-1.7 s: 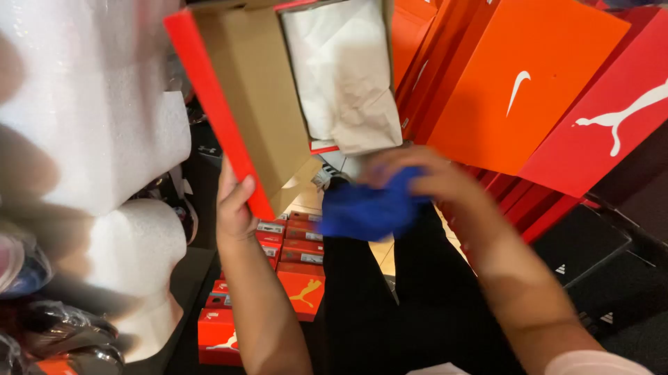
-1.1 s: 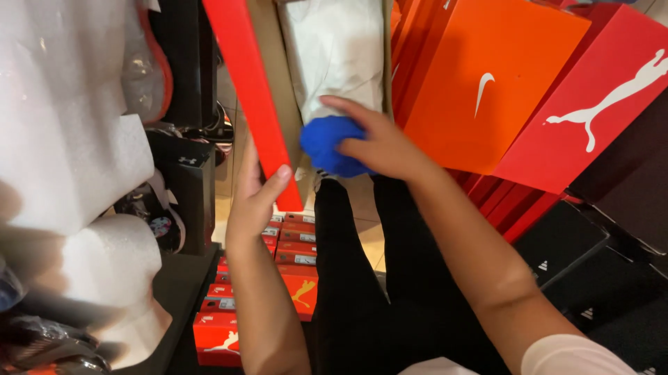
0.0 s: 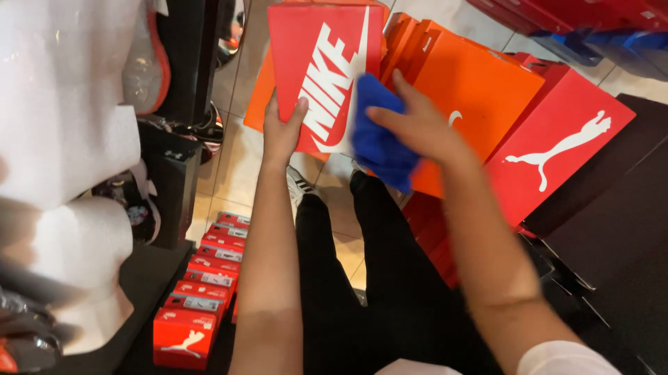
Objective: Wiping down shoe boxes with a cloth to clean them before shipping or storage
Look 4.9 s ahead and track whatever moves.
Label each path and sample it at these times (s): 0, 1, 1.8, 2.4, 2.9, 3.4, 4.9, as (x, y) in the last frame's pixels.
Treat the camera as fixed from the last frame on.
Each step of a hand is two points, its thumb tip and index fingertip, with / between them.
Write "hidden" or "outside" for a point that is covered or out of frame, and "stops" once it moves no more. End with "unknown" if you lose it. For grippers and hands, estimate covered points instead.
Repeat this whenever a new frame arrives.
blue cloth: (381, 133) (253, 314) (200, 369) (249, 304) (498, 246) (481, 125) (541, 181)
red Nike shoe box: (326, 78) (225, 302) (171, 354) (174, 346) (174, 346) hidden hidden
large orange Nike shoe box: (470, 109) (470, 109) (470, 109) (470, 109) (470, 109) (439, 108) (435, 117)
left hand: (313, 96)/(286, 82) (186, 342)/(177, 312) (171, 368)/(151, 372) (208, 327)/(195, 311) (390, 191)/(393, 173) (404, 148)/(403, 112) (430, 133)/(414, 101)
right hand: (371, 115)/(395, 77) (235, 314)/(223, 275) (181, 373)/(180, 342) (251, 295)/(250, 293) (539, 262)/(500, 234) (446, 160)/(481, 130) (516, 191)/(550, 173)

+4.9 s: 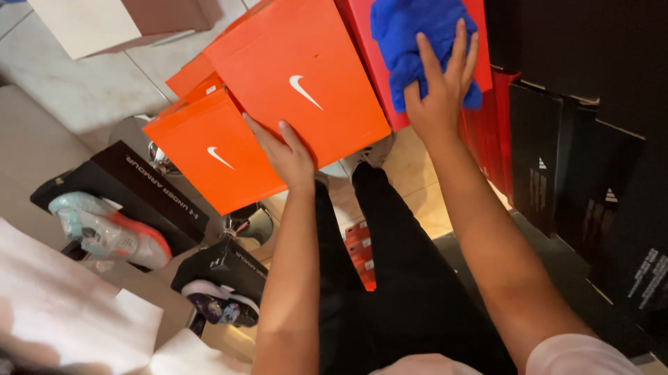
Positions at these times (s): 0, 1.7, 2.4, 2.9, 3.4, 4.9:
blue cloth: (423, 47) hidden (334, 50) (356, 142) (320, 214) (349, 144)
large orange Nike shoe box: (303, 89) (304, 97) (286, 89) (289, 91) (294, 91) (279, 111)
left hand: (282, 125)/(247, 118) (275, 153)/(247, 129) (274, 152)/(244, 129) (273, 151)/(246, 128) (275, 145)/(247, 122) (316, 191)/(342, 144)

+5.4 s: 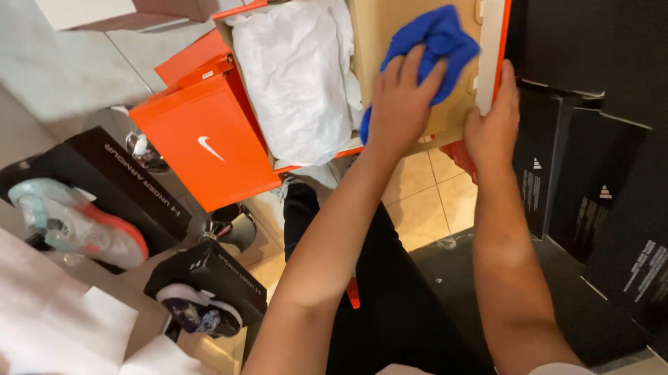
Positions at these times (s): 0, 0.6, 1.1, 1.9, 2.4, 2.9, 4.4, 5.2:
blue cloth: (428, 57) (435, 67) (356, 116) (234, 192) (271, 167) (276, 189) (407, 274) (440, 274)
large orange Nike shoe box: (313, 83) (317, 69) (317, 72) (286, 90) (293, 75) (280, 96) (438, 226) (483, 271)
left hand: (428, 87)/(438, 58) (448, 87)/(449, 81) unknown
right hand: (482, 113)/(504, 64) (486, 109)/(505, 63) (489, 109)/(507, 57) (314, 169)/(306, 121) (329, 126)/(331, 84) (336, 132)/(333, 97) (477, 257)/(483, 255) (478, 285)/(468, 279)

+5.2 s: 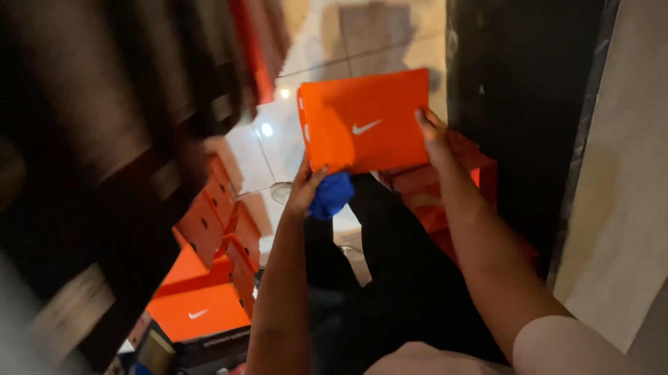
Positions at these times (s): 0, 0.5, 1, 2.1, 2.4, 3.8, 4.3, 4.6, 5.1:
blue cloth: (331, 195) (361, 149) (369, 136) (320, 157) hidden (157, 316) (160, 319) (162, 326) (191, 321)
large orange Nike shoe box: (365, 122) (385, 101) (413, 90) stops
small orange Nike shoe box: (198, 310) (198, 310) (198, 310) (198, 310) (198, 310) (201, 301) (200, 293) (196, 298) (192, 294)
left hand: (330, 166)/(312, 149) (358, 124)/(346, 116) (384, 124)/(372, 111) (300, 153)/(311, 153) (266, 205)/(269, 196) (205, 325)/(201, 332) (210, 318)/(208, 323) (202, 318)/(203, 331) (206, 316)/(202, 329)
right hand: (413, 109)/(419, 105) (411, 117)/(434, 114) (411, 99)/(417, 109) (317, 155)/(322, 146) (275, 190)/(276, 176) (178, 313)/(168, 318) (168, 313)/(148, 321) (166, 333)/(168, 318) (200, 320)/(195, 322)

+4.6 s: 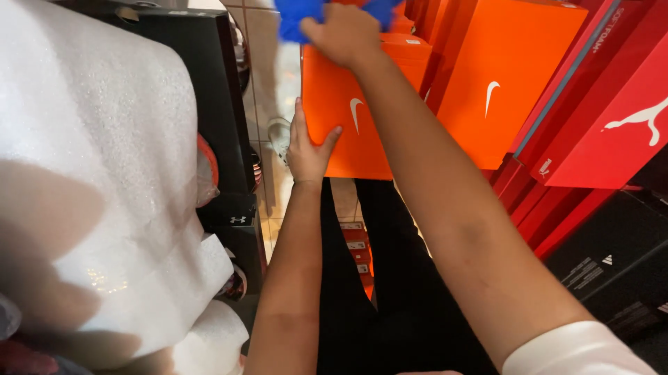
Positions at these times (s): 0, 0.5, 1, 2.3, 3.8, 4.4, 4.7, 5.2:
blue cloth: (324, 15) (356, 128) (372, 82) (295, 124) (304, 189) (429, 161) (570, 219) (637, 200)
small orange Nike shoe box: (357, 109) (358, 97) (352, 114) (363, 101) (359, 139) (501, 134) (540, 133) (547, 120)
left hand: (340, 130)/(297, 103) (332, 126)/(297, 99) (334, 126)/(298, 101) (298, 147)/(287, 143) (335, 189)/(309, 169) (452, 173)/(425, 152) (590, 246)/(597, 185) (636, 247)/(639, 222)
right hand: (314, 26)/(332, 33) (367, 157)/(361, 143) (425, 82)/(417, 72) (374, 150)/(404, 113) (404, 164)/(429, 119) (530, 174)/(571, 144) (639, 241)/(620, 193) (667, 279)/outside

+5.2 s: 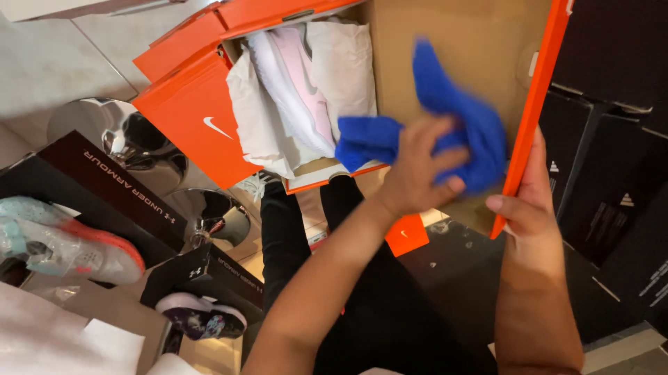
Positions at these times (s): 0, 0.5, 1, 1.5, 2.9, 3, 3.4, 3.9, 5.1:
blue cloth: (449, 130) (434, 109) (187, 279) (281, 190) (460, 303) (447, 292) (409, 229) (393, 234) (459, 226)
small orange Nike shoe box: (324, 94) (327, 95) (316, 101) (328, 102) (520, 322) (518, 312) (452, 252) (421, 254) (510, 286)
left hand: (464, 182)/(468, 150) (399, 119)/(399, 100) (275, 227)/(263, 213) (293, 159)/(275, 127) (479, 297)/(473, 266) (475, 280)/(462, 253) (428, 221)/(422, 210) (401, 230)/(403, 224) (458, 226)/(459, 214)
right hand: (496, 208)/(519, 116) (474, 230)/(501, 133) (326, 158)/(327, 125) (360, 144)/(384, 98) (446, 307)/(442, 294) (454, 300)/(451, 290) (403, 253)/(401, 248) (384, 252)/(377, 252) (458, 230)/(468, 215)

